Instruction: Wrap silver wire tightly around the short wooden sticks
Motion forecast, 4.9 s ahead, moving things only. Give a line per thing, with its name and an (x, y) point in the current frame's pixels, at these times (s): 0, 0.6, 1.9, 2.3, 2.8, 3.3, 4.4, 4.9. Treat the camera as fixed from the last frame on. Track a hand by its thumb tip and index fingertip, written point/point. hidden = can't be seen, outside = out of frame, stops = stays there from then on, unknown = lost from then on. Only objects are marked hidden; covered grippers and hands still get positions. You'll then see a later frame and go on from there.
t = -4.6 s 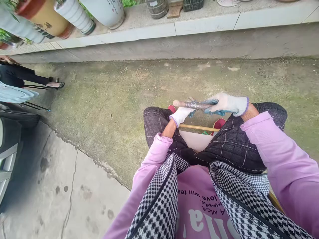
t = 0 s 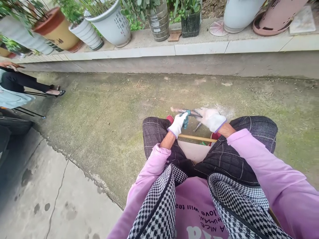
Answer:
thick wooden stick wrapped with silver wire: (191, 113) (192, 111) (191, 111) (199, 110) (200, 127) (192, 115) (199, 121) (198, 111)
thin stick spool of silver wire: (199, 125) (199, 125) (199, 125) (199, 125) (201, 128) (202, 132) stops
left hand: (191, 109)/(187, 116) (192, 111)/(188, 115) (192, 109)/(190, 113) (192, 117)/(193, 119) (196, 122)/(196, 123) (195, 117)/(196, 119) (194, 120)/(193, 119) (197, 122)/(200, 123)
right hand: (196, 118)/(194, 113) (191, 114)/(196, 118) (188, 116)/(193, 121) (202, 114)/(202, 112) (209, 131)/(206, 130) (196, 124)/(200, 123) (205, 126)/(202, 122) (200, 117)/(201, 116)

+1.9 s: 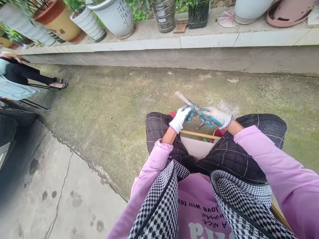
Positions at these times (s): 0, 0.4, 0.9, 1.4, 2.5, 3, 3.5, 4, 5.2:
thick wooden stick wrapped with silver wire: (194, 107) (202, 106) (203, 123) (196, 111) (203, 117) (201, 107) (205, 116) (210, 100) (210, 98)
thin stick spool of silver wire: (202, 123) (203, 121) (204, 125) (206, 128) (206, 127) (206, 128) (207, 128) (207, 128) (201, 130)
left hand: (196, 105)/(194, 109) (195, 113)/(196, 116) (200, 119)/(199, 119) (198, 114)/(200, 116) (198, 116)/(197, 116) (200, 119)/(204, 120) unknown
right hand: (191, 112)/(196, 117) (206, 111)/(206, 109) (212, 128)/(210, 126) (200, 120)/(204, 119) (209, 122)/(205, 118) (204, 113)/(205, 113) (212, 119)/(213, 118) (213, 106)/(214, 105) (214, 104)/(214, 102)

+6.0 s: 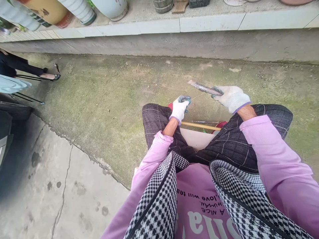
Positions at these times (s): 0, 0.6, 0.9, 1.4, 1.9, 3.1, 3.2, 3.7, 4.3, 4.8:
thick wooden stick wrapped with silver wire: (209, 90) (210, 90) (208, 88) (212, 95) (206, 110) (202, 96) (206, 84) (206, 106) (202, 104) (210, 96)
thin stick spool of silver wire: (200, 121) (200, 122) (200, 121) (200, 121) (200, 121) (197, 120) (197, 122) (189, 122) (189, 121) hidden
left hand: (189, 101)/(190, 99) (193, 105)/(193, 106) (193, 105)/(193, 106) (192, 104)/(191, 106) (199, 108)/(197, 107) (201, 108)/(201, 108) (203, 111)/(204, 111) (194, 104)/(197, 105) (196, 106)/(197, 106) (198, 108)/(198, 108)
right hand: (213, 96)/(211, 93) (212, 96)/(212, 93) (211, 95)/(210, 91) (214, 101)/(214, 99) (213, 115)/(209, 111) (204, 104)/(205, 102) (203, 95)/(205, 93) (216, 109)/(215, 109) (207, 112)/(206, 109) (212, 104)/(213, 102)

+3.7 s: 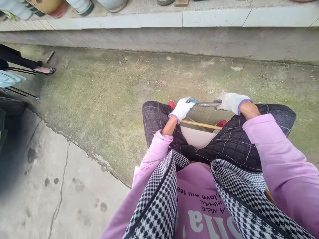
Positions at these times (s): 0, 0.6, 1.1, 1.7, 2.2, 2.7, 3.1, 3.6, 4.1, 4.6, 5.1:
thick wooden stick wrapped with silver wire: (207, 104) (204, 102) (212, 94) (204, 113) (203, 96) (198, 95) (192, 85) (187, 87) (186, 83) (183, 84) (196, 87)
thin stick spool of silver wire: (190, 120) (190, 119) hidden hidden hidden hidden (198, 122) (198, 117) (196, 117) (194, 118) (199, 117)
left hand: (196, 102)/(198, 103) (197, 104)/(198, 104) (199, 107)/(199, 107) (200, 102)/(198, 102) (195, 105)/(199, 103) (187, 99)/(192, 89) (175, 74)/(169, 68) (184, 73)/(183, 78) (171, 74)/(176, 71) (190, 84)/(186, 81) (190, 74)/(189, 79)
right hand: (217, 108)/(216, 107) (209, 110)/(208, 108) (214, 102)/(214, 100) (212, 118)/(216, 116) (204, 105)/(205, 102) (202, 101)/(200, 99) (195, 95)/(196, 92) (188, 94)/(191, 93) unknown

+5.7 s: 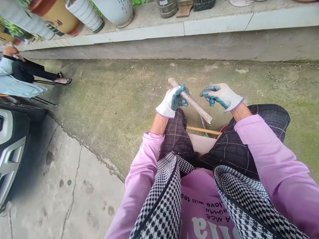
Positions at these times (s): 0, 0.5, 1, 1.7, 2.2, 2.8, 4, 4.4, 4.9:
thick wooden stick wrapped with silver wire: (189, 100) (182, 89) (193, 93) (189, 97) (191, 87) (194, 99) (193, 98) (187, 85) (189, 95)
thin stick spool of silver wire: (203, 123) (201, 123) (208, 121) (209, 120) (209, 120) (195, 118) (203, 121) (200, 120) (196, 116)
left hand: (184, 76)/(187, 87) (188, 90)/(184, 86) (184, 82)/(183, 85) (192, 96)/(189, 93) (183, 80)/(182, 81) (195, 90)/(189, 92) (193, 88)/(188, 89) (183, 75)/(181, 79) (192, 92)/(187, 91)
right hand: (198, 96)/(202, 95) (193, 107)/(195, 108) (194, 98)/(197, 99) (201, 93)/(205, 95) (189, 101)/(191, 101) (202, 90)/(206, 91) (200, 95)/(203, 95) (188, 106)/(192, 108) (201, 89)/(204, 93)

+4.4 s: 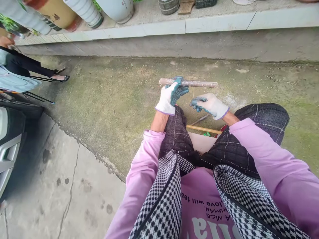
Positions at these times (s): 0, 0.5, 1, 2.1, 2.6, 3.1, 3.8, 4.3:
thick wooden stick wrapped with silver wire: (188, 84) (190, 93) (190, 85) (192, 86) (191, 93) (193, 89) (193, 96) (192, 85)
thin stick spool of silver wire: (201, 119) (197, 115) (196, 115) (198, 115) (198, 114) (198, 112) (199, 113) (200, 110)
left hand: (185, 73)/(182, 77) (193, 91)/(188, 90) (178, 73)/(181, 78) (178, 73)/(183, 79) (193, 91)/(189, 89) (184, 75)/(185, 81) (195, 89)/(189, 88) (179, 75)/(182, 79)
right hand: (189, 105)/(192, 106) (202, 88)/(205, 92) (191, 102)/(191, 104) (187, 99)/(190, 100) (199, 96)/(202, 97) (193, 97)/(196, 97) (199, 94)/(205, 94) (189, 99)/(193, 98)

